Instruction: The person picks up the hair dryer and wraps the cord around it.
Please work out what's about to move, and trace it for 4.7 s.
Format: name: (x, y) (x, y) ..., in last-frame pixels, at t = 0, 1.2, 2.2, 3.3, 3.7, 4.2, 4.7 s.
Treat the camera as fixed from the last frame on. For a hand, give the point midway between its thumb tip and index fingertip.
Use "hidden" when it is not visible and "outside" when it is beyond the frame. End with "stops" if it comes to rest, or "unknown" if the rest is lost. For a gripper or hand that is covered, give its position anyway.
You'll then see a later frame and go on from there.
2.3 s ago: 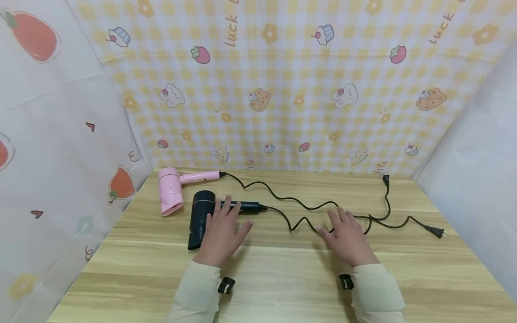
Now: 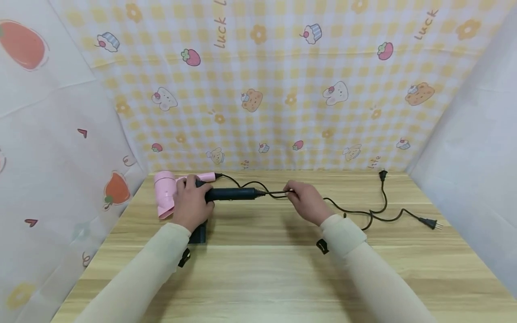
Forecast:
black hair dryer with cord: (217, 194) (231, 183) (244, 196) (240, 193) (238, 192) (239, 196) (241, 198)
left hand: (208, 194) (219, 184) (234, 196) (230, 193) (229, 193) (230, 195) (233, 197)
right hand: (282, 194) (286, 218) (288, 194) (283, 214) (289, 227) (291, 218) (289, 193)

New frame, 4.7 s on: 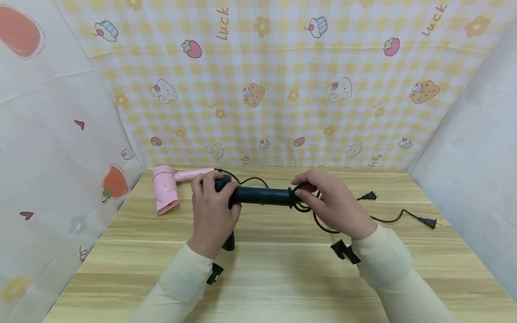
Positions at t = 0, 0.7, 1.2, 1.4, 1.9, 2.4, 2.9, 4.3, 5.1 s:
right hand: (292, 191) (289, 192) (288, 220) (292, 231) (294, 224) (292, 197) (291, 185) (287, 222) (287, 190)

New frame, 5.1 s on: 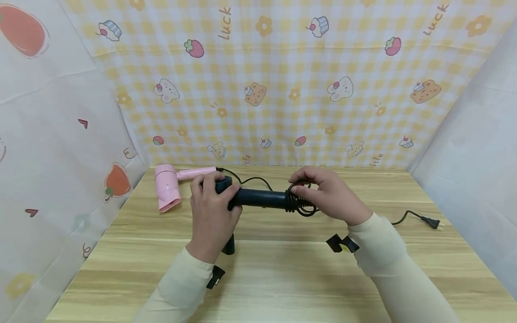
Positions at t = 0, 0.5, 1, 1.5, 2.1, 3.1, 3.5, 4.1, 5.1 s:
black hair dryer with cord: (244, 197) (245, 195) (237, 189) (239, 191) (243, 198) (246, 199) (243, 195) (236, 188) (244, 200)
right hand: (288, 188) (285, 192) (280, 219) (285, 223) (287, 196) (285, 190) (281, 208) (274, 217) (282, 212)

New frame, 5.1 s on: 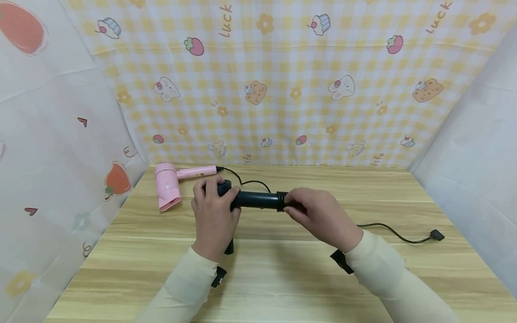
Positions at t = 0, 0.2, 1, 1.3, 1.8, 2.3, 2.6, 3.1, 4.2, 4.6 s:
black hair dryer with cord: (244, 199) (246, 199) (250, 203) (251, 202) (249, 199) (245, 196) (244, 196) (251, 203) (258, 221) (256, 221)
left hand: (236, 197) (238, 197) (243, 201) (244, 200) (240, 198) (236, 195) (236, 196) (243, 203) (253, 225) (256, 217)
right hand: (283, 212) (283, 202) (289, 191) (290, 195) (285, 214) (276, 219) (275, 223) (277, 227) (285, 249) (285, 244)

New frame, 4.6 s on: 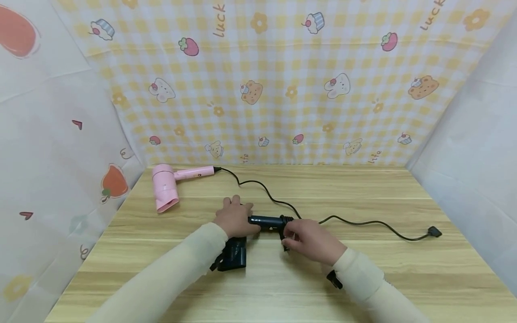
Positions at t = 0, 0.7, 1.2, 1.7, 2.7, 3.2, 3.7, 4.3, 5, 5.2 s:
pink hair dryer with cord: (172, 178) (173, 176) (177, 177) (209, 180) (216, 187) (217, 190) (222, 189) (223, 190) (219, 178) (220, 173)
left hand: (253, 217) (168, 179) (169, 185) (201, 187) (207, 196) (208, 199) (219, 189) (215, 193) (210, 181) (212, 176)
right hand: (282, 244) (262, 186) (253, 182) (263, 185) (280, 199) (281, 200) (280, 196) (280, 191) (285, 171) (284, 169)

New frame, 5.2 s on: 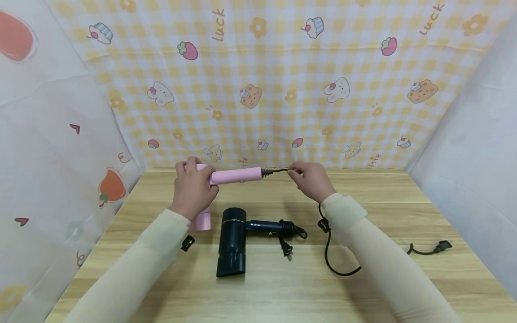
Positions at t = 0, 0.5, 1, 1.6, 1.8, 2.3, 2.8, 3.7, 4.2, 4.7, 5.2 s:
pink hair dryer with cord: (220, 178) (226, 172) (232, 181) (234, 191) (234, 193) (231, 192) (226, 190) (231, 197) (234, 198) stops
left hand: (211, 180) (219, 175) (223, 181) (224, 192) (224, 195) (222, 195) (217, 192) (222, 197) (225, 198) stops
right hand: (284, 173) (278, 197) (275, 191) (282, 179) (285, 180) (286, 196) (273, 208) (281, 209) (283, 202) (284, 195) (284, 186)

